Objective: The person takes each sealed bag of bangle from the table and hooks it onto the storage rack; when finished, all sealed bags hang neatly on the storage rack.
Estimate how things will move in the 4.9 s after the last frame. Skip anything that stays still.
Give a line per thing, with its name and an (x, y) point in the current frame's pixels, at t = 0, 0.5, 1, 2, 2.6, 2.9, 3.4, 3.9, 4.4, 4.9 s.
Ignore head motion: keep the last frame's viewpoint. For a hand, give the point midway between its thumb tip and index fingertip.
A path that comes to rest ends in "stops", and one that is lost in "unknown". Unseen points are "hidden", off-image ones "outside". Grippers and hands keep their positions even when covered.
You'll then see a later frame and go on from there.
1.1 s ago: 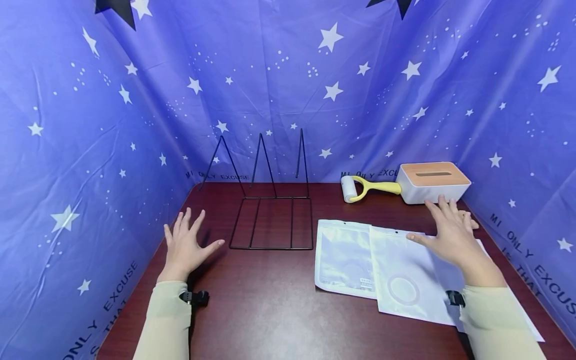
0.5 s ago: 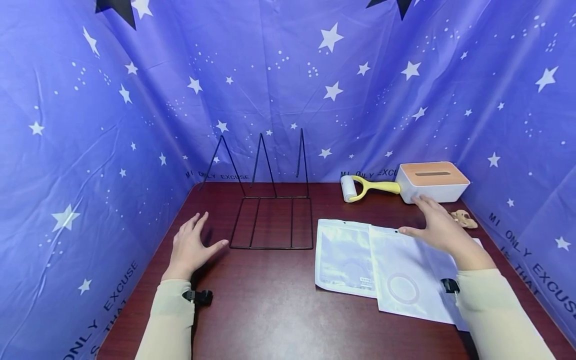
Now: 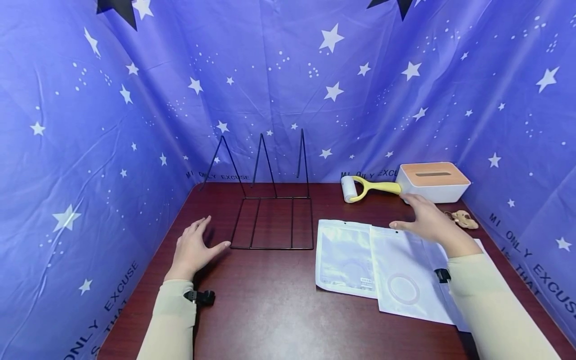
sealed white bag with clear bangle: (347, 258) (347, 258) (347, 258) (347, 258) (345, 258) (343, 256) (339, 251) (333, 242) (332, 236) (331, 224)
left hand: (222, 230) (224, 231) (227, 232) (238, 239) stops
right hand: (401, 210) (389, 209) (377, 213) (365, 225) (361, 229) (359, 226) (358, 218) (356, 208) (360, 200) (362, 199)

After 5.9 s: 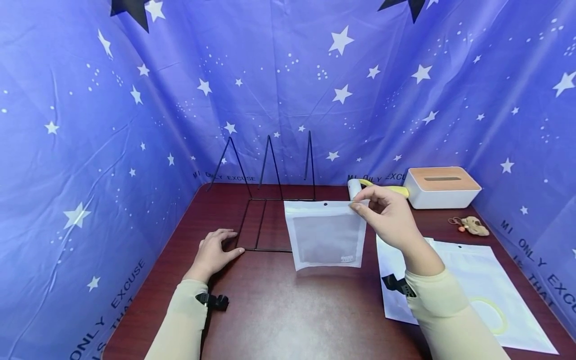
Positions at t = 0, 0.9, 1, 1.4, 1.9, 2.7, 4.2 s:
sealed white bag with clear bangle: (327, 235) (303, 227) (299, 226) (287, 227) (280, 225) (267, 226) (236, 216)
left hand: (242, 242) (246, 240) (248, 241) (254, 243) (255, 244) (252, 243) (222, 236)
right hand: (358, 205) (330, 200) (326, 199) (314, 199) (304, 199) (290, 201) (270, 211)

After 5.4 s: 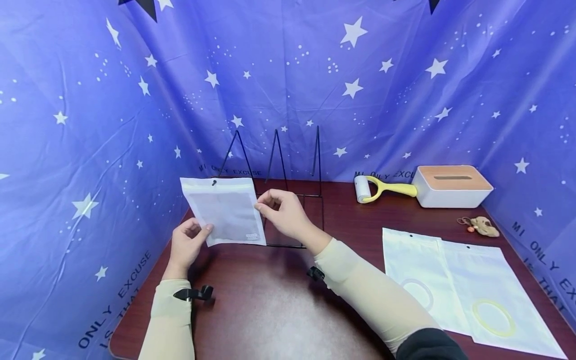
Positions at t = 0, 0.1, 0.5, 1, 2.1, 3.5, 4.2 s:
sealed white bag with clear bangle: (227, 212) (227, 212) (228, 209) (228, 201) (235, 180) (238, 172) (238, 172)
left hand: (212, 228) (212, 228) (210, 221) (211, 211) (215, 192) (218, 184) (217, 184)
right hand: (259, 206) (259, 206) (260, 204) (261, 197) (266, 173) (268, 164) (268, 166)

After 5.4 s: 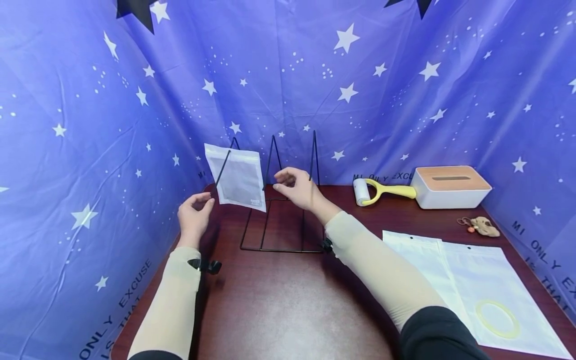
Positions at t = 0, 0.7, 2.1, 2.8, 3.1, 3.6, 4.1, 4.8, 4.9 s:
left hand: (213, 196) (223, 214) (240, 238) (240, 242) stops
right hand: (278, 182) (313, 204) (401, 201) (422, 208) (429, 216) (430, 226) (430, 229) (429, 236) (429, 236)

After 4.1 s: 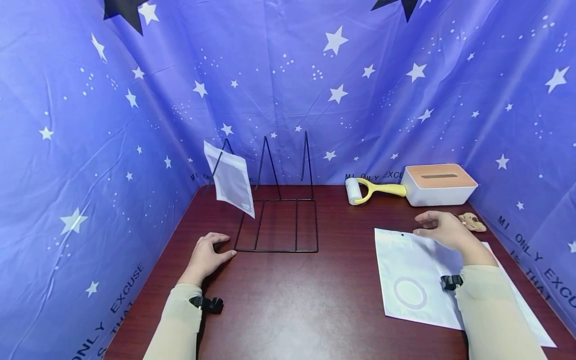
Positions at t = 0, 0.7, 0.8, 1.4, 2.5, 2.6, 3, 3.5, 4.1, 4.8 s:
sealed white bag with pale purple bangle: (414, 275) (414, 275) (414, 275) (414, 275) (407, 269) (406, 267) (405, 262) (405, 258) (405, 253) (400, 247)
right hand: (420, 226) (420, 233) (419, 233) (422, 236) (417, 227) (418, 226) (418, 219) (421, 212) (422, 211) (426, 207)

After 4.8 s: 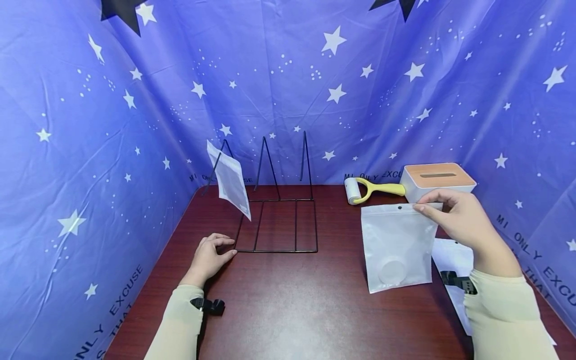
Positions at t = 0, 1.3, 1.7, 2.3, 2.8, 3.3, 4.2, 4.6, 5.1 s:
sealed white bag with pale purple bangle: (399, 247) (376, 222) (362, 221) (347, 221) (334, 221) (322, 220) (304, 225) (299, 228) (295, 230)
left hand: (238, 248) (238, 248) (238, 248) (238, 248) (238, 247) (238, 247) (264, 245) (278, 255) (278, 255)
right hand: (425, 207) (405, 192) (391, 190) (372, 190) (358, 191) (346, 190) (327, 193) (321, 197) (317, 201)

